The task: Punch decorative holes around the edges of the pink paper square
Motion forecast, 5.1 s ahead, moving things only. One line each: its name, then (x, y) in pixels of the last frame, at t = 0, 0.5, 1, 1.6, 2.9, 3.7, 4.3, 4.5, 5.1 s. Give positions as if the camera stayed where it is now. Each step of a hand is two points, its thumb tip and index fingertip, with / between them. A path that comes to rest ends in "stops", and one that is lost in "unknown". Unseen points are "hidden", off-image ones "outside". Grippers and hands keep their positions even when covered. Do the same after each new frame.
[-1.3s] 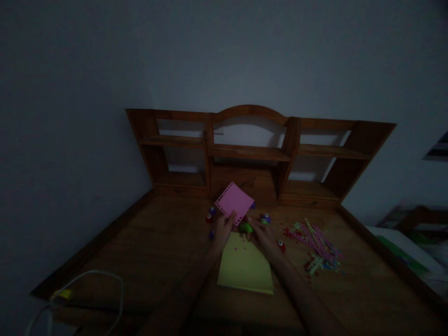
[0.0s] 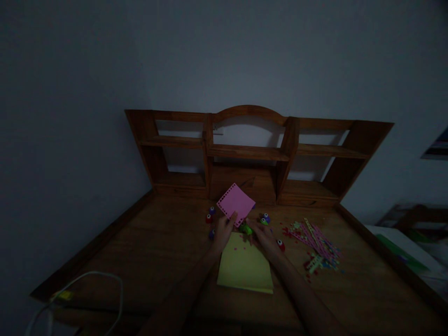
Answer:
pink paper square: (236, 203) (236, 204) (237, 204) (237, 202) (242, 201) stops
right hand: (249, 221)/(246, 232) (249, 221)/(245, 232) (248, 221)/(245, 232) (247, 224)/(247, 225) (245, 228)/(246, 223) stops

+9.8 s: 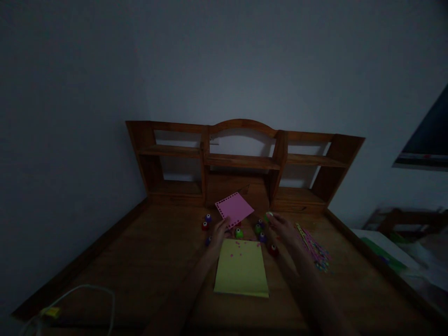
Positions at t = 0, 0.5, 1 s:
green craft punch: (268, 217) (275, 238) (269, 237)
left hand: (231, 220)/(233, 220) (238, 226)/(238, 223) (236, 226)/(236, 225)
right hand: (271, 216)/(269, 218) (274, 238)/(275, 236) (270, 238)/(267, 236)

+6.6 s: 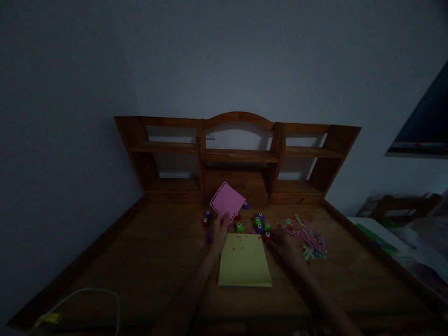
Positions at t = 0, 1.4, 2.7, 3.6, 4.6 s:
purple craft punch: (260, 229) (260, 227) (247, 217) stops
left hand: (229, 214)/(229, 220) (230, 214)/(230, 222) (235, 215)/(233, 223) (237, 216)/(236, 227) (238, 218)/(236, 229)
right hand: (271, 242)/(268, 236) (262, 232)/(258, 225) (243, 219)/(243, 212) stops

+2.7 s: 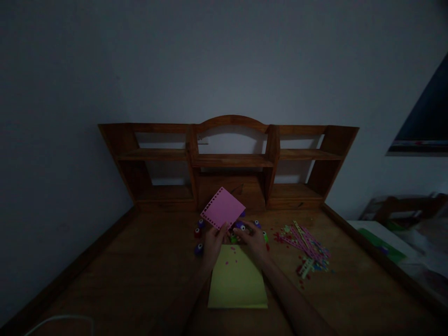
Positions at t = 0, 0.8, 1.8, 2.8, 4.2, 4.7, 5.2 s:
pink paper square: (223, 208) (227, 210) (227, 210) (227, 212) (233, 215) (233, 215) (229, 212)
left hand: (227, 225)/(226, 234) (230, 227)/(230, 238) (231, 228)/(229, 241) (232, 230)/(230, 242) (234, 232)/(231, 242) (233, 231)/(233, 243) (231, 229)/(230, 240)
right hand: (236, 229)/(237, 221) (234, 233)/(236, 225) (236, 230)/(239, 225) (239, 228)/(238, 226) (239, 231)/(239, 232) (238, 230)/(243, 235) (238, 229)/(237, 232)

